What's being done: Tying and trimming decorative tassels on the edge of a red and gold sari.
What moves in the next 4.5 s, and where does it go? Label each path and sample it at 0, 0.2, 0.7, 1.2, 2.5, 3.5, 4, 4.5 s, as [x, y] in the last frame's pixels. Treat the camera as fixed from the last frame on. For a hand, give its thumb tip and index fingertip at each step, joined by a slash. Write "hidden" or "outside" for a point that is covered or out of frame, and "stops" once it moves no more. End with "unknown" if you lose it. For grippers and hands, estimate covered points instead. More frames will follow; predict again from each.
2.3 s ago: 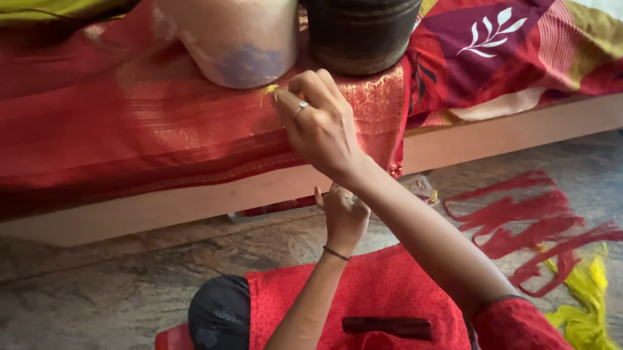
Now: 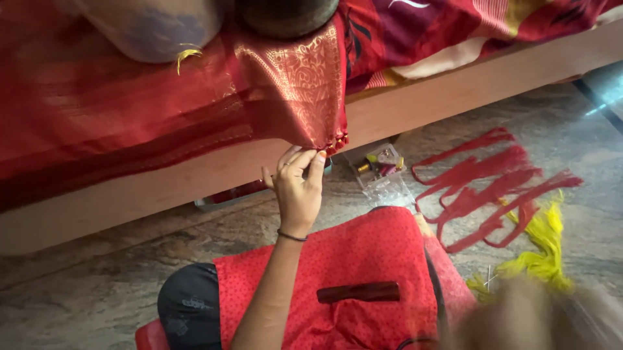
red and gold sari: [185, 107] [190, 113] [182, 114] [175, 113] [177, 123] [182, 121] stops
short red silk thread bundle: hidden hidden [321, 182] hidden [307, 186] hidden hidden [321, 193]
thin gold thread strand: hidden [333, 156] [326, 161] hidden [321, 169] [324, 167] [319, 167] [315, 166]
left hand: [324, 155]/[323, 155] [331, 160]/[329, 167] [323, 162]/[332, 170] [323, 162]/[327, 163] [319, 174]/[317, 173] [318, 174]/[321, 171] [316, 174]/[313, 168] [315, 177]/[323, 176]

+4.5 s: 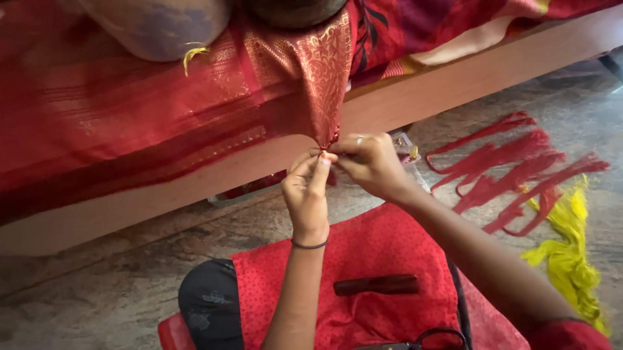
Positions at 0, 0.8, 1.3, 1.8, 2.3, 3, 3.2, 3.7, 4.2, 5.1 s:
red and gold sari: [190, 105] [194, 113] [191, 107] [188, 92] [199, 98] [204, 101] [202, 97] [196, 106] [201, 100] [199, 97]
short red silk thread bundle: [332, 176] [341, 178] [339, 173] [332, 153] [341, 154] [343, 158] [344, 161] [340, 163] [341, 154] [341, 154]
thin gold thread strand: [325, 149] [341, 148] [333, 144] [330, 137] [341, 141] [342, 140] [342, 136] [349, 140] [335, 125] [335, 129]
left hand: [326, 160]/[333, 159] [339, 153]/[337, 160] [336, 151]/[335, 154] [321, 140]/[321, 134] [333, 144]/[331, 140] [332, 139]/[334, 141] [323, 131]/[321, 134] [342, 142]/[340, 136] [332, 133]/[328, 129] [330, 130]/[331, 131]
right hand: [332, 160]/[330, 151] [352, 146]/[358, 148] [344, 143]/[340, 145] [347, 135]/[343, 134] [350, 143]/[352, 138] [354, 146]/[355, 143] [359, 142]/[359, 143] [357, 139]/[356, 139] [345, 132]/[345, 122] [346, 142]/[344, 132]

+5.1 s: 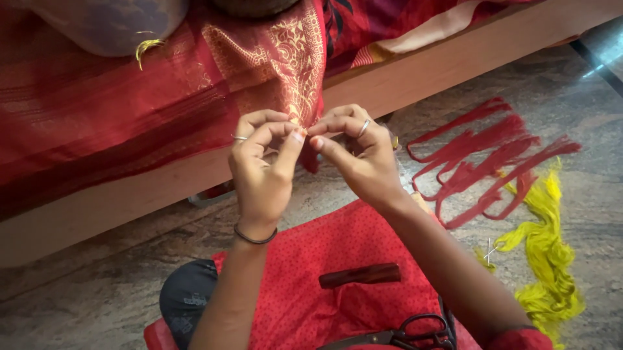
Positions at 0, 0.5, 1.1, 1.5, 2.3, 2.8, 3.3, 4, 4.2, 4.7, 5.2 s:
red and gold sari: [161, 105] [162, 106] [158, 106] [160, 108] [164, 116] [164, 116] [164, 116] [164, 116] [164, 116] [164, 116] [149, 116]
black-handled scissors: [394, 336] [394, 336] [394, 336] [394, 336] [407, 323] [400, 222] [393, 215] [395, 263] [393, 300] [382, 344] [359, 340]
short red silk thread bundle: [310, 157] [310, 157] [310, 157] [310, 157] [310, 157] [310, 157] [310, 157] [310, 157] [310, 157] [310, 157] [293, 150]
thin gold thread strand: [304, 130] [307, 127] [316, 117] [311, 134] [306, 141] [295, 143] [295, 147] [266, 178] hidden hidden hidden
left hand: [298, 132]/[299, 133] [288, 127]/[290, 132] [309, 113]/[314, 132] [280, 122]/[298, 133] [304, 147]/[303, 149] [284, 150]/[291, 153] [290, 151]/[293, 155] [267, 180]/[265, 175] [261, 182]/[261, 183] [275, 181]/[274, 188] [276, 135]/[285, 129]
right hand: [316, 143]/[314, 133] [334, 127]/[334, 125] [321, 110]/[320, 110] [325, 124]/[326, 126] [442, 336]/[433, 316] [423, 251]/[421, 249] [406, 245]/[412, 244] [413, 287]/[420, 289] [417, 323]/[416, 317] outside/[419, 344] [328, 123]/[323, 105]

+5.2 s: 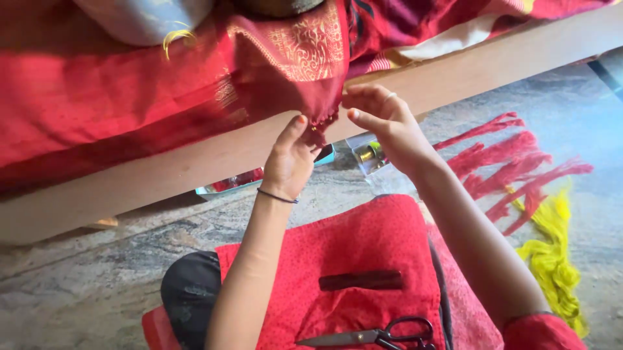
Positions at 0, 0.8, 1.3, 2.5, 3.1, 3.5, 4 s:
red and gold sari: [180, 92] [186, 79] [186, 81] [188, 80] [186, 89] [180, 96] [176, 100]
black-handled scissors: [375, 336] [375, 336] [375, 336] [375, 336] [369, 323] [363, 320] [357, 297]
short red silk thread bundle: [315, 138] [332, 139] [336, 137] [328, 153] [323, 142] [329, 146] [324, 152]
left hand: [298, 122]/[307, 117] [321, 116]/[320, 117] [331, 124]/[337, 123] [329, 126]/[341, 133] [328, 115]/[329, 116] [332, 114]/[339, 123] [327, 120]/[337, 117]
right hand: [352, 114]/[347, 96] [348, 121]/[351, 88] [347, 121]/[348, 90] [429, 337]/[408, 313] [423, 330]/[413, 317] [430, 325]/[412, 314] [422, 300]/[410, 293]

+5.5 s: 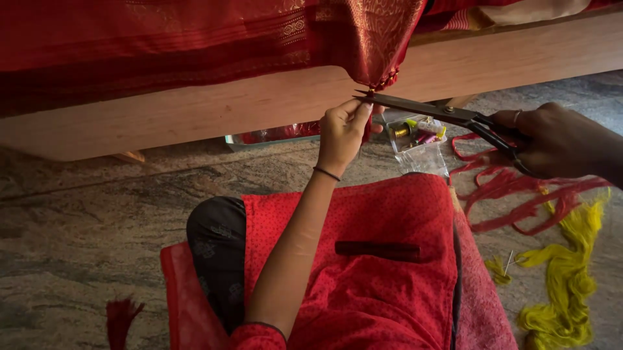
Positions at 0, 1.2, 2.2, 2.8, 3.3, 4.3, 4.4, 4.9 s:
red and gold sari: [229, 37] [234, 34] [271, 29] [243, 23] [243, 23] [230, 20] [229, 6] [223, 15]
black-handled scissors: [459, 117] [462, 119] [458, 123] [403, 306] [389, 309] stops
short red silk thread bundle: [368, 124] [376, 120] [394, 128] [350, 139] [333, 155] [284, 243] stops
left hand: [368, 102]/[381, 103] [372, 100]/[382, 106] [373, 101]/[384, 108] [330, 121]/[339, 121] [315, 137]/[322, 136] [347, 69]/[354, 78] [354, 71]/[355, 80] [360, 70]/[361, 76]
right hand: [483, 163]/[496, 139] [495, 165]/[507, 144] [507, 169]/[522, 150] [449, 330]/[446, 307] [345, 180]/[351, 196] [327, 218]/[330, 218] [334, 193]/[336, 190] [379, 90]/[391, 77]

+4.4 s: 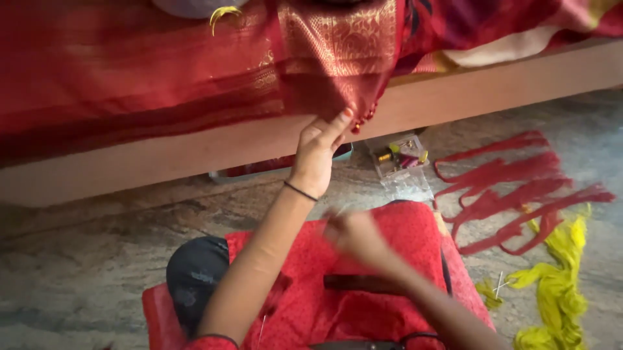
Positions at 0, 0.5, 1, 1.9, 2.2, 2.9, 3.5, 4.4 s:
red and gold sari: [214, 70] [208, 79] [199, 73] [211, 71] [210, 74] [223, 72] [236, 79] [240, 82]
left hand: [338, 119]/[340, 127] [344, 119]/[346, 123] [349, 127]/[353, 127] [363, 131]/[370, 125] [375, 131]/[378, 126] [332, 128]/[372, 121] [404, 141]/[409, 139] [379, 131]/[389, 124]
right hand: [327, 233]/[329, 230] [364, 137]/[374, 122] [376, 113]/[370, 97] [389, 114]/[383, 107] [388, 126]/[401, 102] [415, 114]/[406, 113] [429, 118]/[428, 119] [418, 114]/[411, 104]

